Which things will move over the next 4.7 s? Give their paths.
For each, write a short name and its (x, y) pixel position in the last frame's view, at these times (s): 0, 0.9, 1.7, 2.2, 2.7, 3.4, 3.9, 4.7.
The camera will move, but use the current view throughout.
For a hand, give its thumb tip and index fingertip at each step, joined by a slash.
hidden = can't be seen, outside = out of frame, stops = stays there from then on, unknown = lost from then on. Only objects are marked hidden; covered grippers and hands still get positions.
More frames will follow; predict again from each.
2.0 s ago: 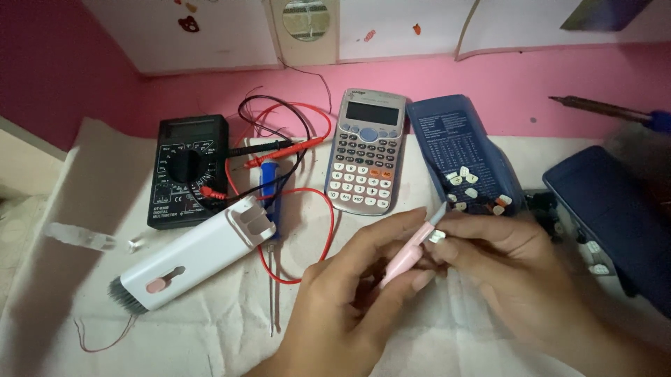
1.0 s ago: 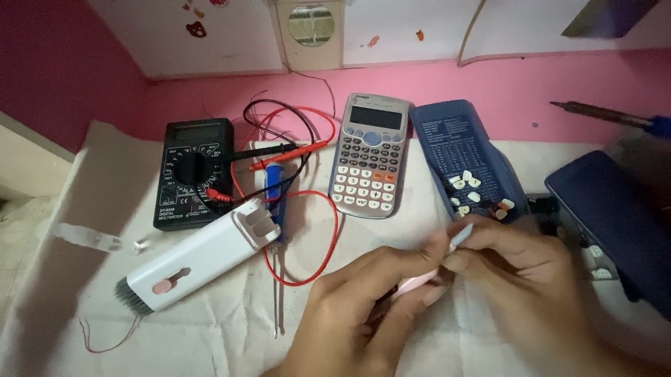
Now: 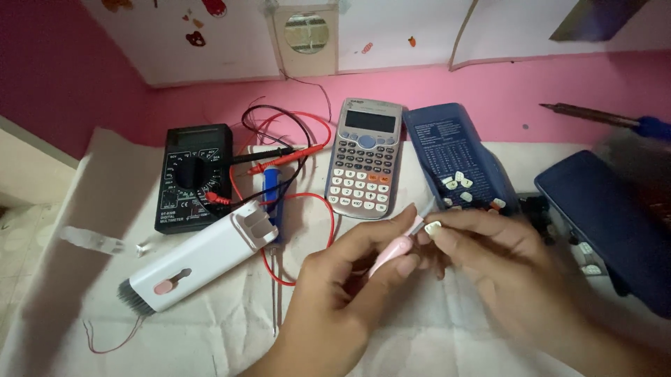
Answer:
pink cleaning pen: (395, 249) (410, 274) (412, 270) (414, 265) (418, 270) (407, 260) (408, 270) (405, 266)
grey pointed pen tip: (427, 209) (455, 236) (458, 239) (453, 230) (458, 230) (445, 225) (451, 232) (447, 228)
white calculator key: (432, 227) (442, 256) (448, 246) (451, 240) (454, 244) (437, 250) stops
left hand: (410, 262)/(423, 222) (427, 287)/(433, 254) (418, 278)/(439, 241) (428, 281)/(440, 230) (434, 291)/(444, 236) (422, 274)/(435, 234) (427, 286)/(435, 250) (423, 280)/(432, 245)
right hand: (445, 238)/(425, 224) (432, 269)/(435, 246) (434, 266)/(450, 250) (440, 260)/(446, 243) (438, 263)/(471, 261) (437, 265)/(448, 249) (427, 265)/(446, 262) (434, 257)/(431, 207)

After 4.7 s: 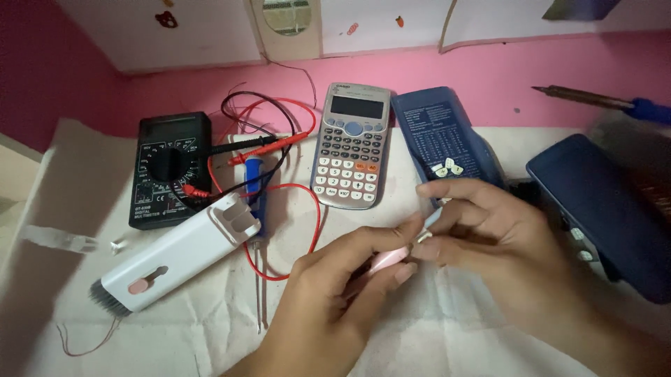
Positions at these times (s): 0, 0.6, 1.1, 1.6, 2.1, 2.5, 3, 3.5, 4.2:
pink cleaning pen: (389, 259) (390, 259) (332, 192) (354, 206) (362, 205) stops
grey pointed pen tip: (433, 218) (433, 217) (353, 145) (375, 164) (382, 164) stops
white calculator key: (424, 237) (420, 242) (464, 165) hidden hidden hidden hidden hidden hidden
dark blue calculator back casing: (604, 213) (604, 213) (631, 214) (651, 215) (650, 218) (664, 221) (658, 223) (658, 224) (632, 204)
left hand: (409, 274)/(418, 237) (408, 273)/(417, 234) (351, 202)/(341, 157) (373, 216)/(362, 170) (381, 214)/(370, 173) (379, 217)/(367, 175) (379, 217)/(369, 175) stops
right hand: (422, 247)/(419, 196) (417, 249)/(411, 203) (472, 170)/(466, 169) (595, 167)/(589, 167) (572, 193)/(553, 205) (593, 200)/(578, 215) (587, 211)/(573, 217) (580, 222)/(564, 227) (591, 195)/(583, 204)

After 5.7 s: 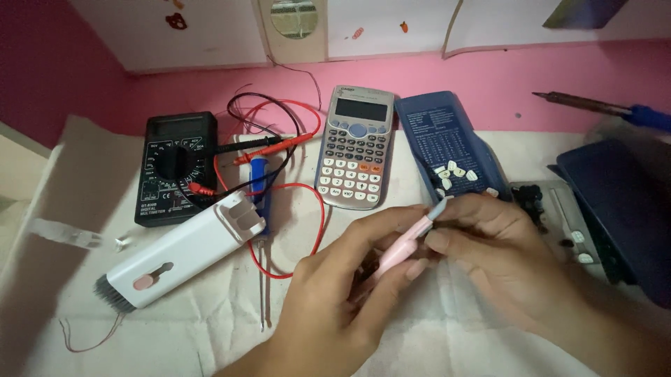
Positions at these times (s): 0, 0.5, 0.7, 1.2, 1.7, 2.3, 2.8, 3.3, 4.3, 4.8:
pink cleaning pen: (399, 249) (396, 259) (396, 259) (395, 257) (399, 262) stops
grey pointed pen tip: (437, 209) (441, 218) (443, 220) (444, 219) (450, 222) stops
black calculator key: (425, 237) (424, 239) (430, 238) (430, 240) (435, 240) (439, 246) (442, 240) (440, 243) stops
left hand: (417, 269)/(418, 216) (411, 270)/(417, 238) (410, 272)/(415, 241) (411, 269)/(418, 240) (415, 273)/(421, 246) (421, 275)/(426, 250) (417, 273)/(420, 243) (418, 271)/(424, 245) (420, 275)/(427, 246) (419, 273)/(422, 251)
right hand: (439, 238)/(436, 220) (429, 247)/(432, 210) (430, 249)/(435, 211) (431, 251)/(433, 210) (435, 249)/(439, 210) (439, 255)/(447, 214) (442, 252)/(448, 210) (442, 253)/(446, 214) stops

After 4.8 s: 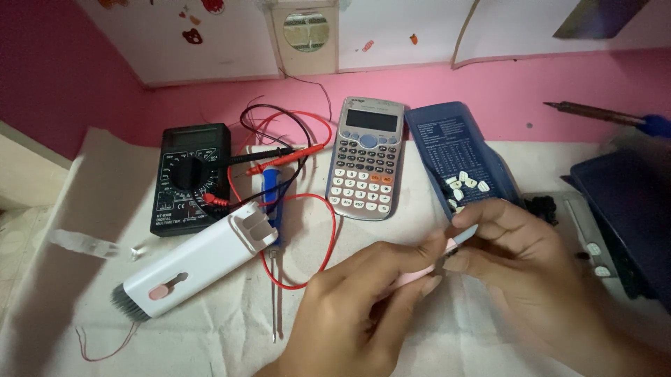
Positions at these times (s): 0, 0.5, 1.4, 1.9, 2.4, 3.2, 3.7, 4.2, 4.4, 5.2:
right hand: (451, 262)/(456, 225) (450, 264)/(460, 228) (458, 263)/(467, 225) (458, 264)/(470, 230) (455, 265)/(468, 230) (451, 264)/(464, 229) stops

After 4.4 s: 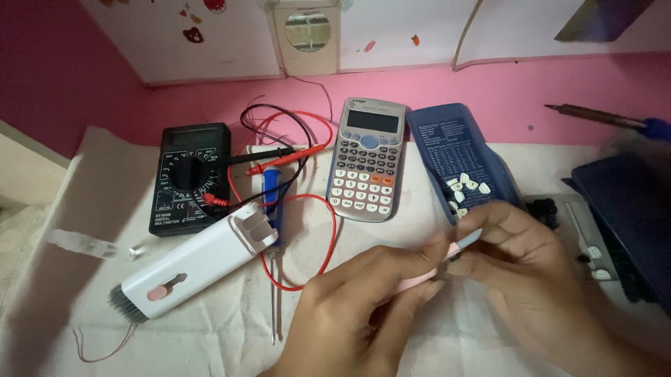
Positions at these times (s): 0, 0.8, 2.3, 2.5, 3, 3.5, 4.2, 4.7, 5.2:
pink cleaning pen: (417, 280) (417, 280) (416, 278) (416, 279) (418, 280) (405, 260) (412, 268) (420, 273) (416, 272)
grey pointed pen tip: (470, 238) (468, 238) (469, 237) (469, 238) (470, 239) (446, 219) (452, 226) (462, 232) (464, 237)
black calculator key: (454, 258) (453, 257) (456, 258) (456, 259) (454, 259) (450, 241) (444, 249) hidden hidden
left hand: (434, 285)/(442, 255) (433, 287)/(440, 252) (437, 288)/(438, 261) (440, 290)/(440, 258) (438, 292)/(440, 258) (424, 268)/(436, 237) (437, 283)/(438, 231) (443, 290)/(448, 238) (438, 287)/(441, 240)
right hand: (452, 265)/(462, 229) (452, 263)/(463, 227) (450, 269)/(466, 232) (449, 270)/(464, 233) (450, 269)/(461, 231) (452, 259)/(448, 219) (450, 263)/(457, 243) (441, 262)/(442, 252) (450, 259)/(450, 230)

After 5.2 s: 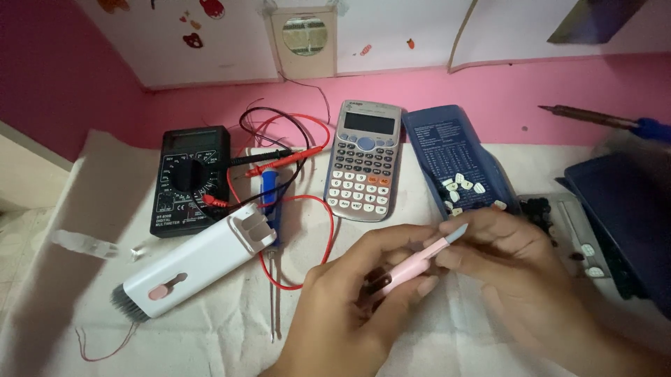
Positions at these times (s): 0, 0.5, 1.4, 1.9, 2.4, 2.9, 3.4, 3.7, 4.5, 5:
grey pointed pen tip: (456, 234) (457, 231) (453, 230) (458, 220) (462, 212) (462, 215) (452, 221) (451, 224) (446, 233) (442, 234)
left hand: (432, 283)/(434, 237) (430, 279)/(437, 247) (412, 256)/(436, 261) (390, 242)/(419, 267) (423, 271)/(433, 246) (418, 268)/(431, 250) (403, 252)/(423, 260) (405, 255)/(425, 263) (414, 265)/(430, 252) (414, 263)/(432, 255)
right hand: (445, 257)/(445, 229) (465, 236)/(446, 229) (465, 233)/(446, 222) (487, 205)/(470, 220) (471, 210)/(453, 219) (471, 212)/(455, 228) (469, 217)/(463, 230) (469, 221)/(457, 236) (456, 233)/(440, 233) (456, 236)/(441, 243)

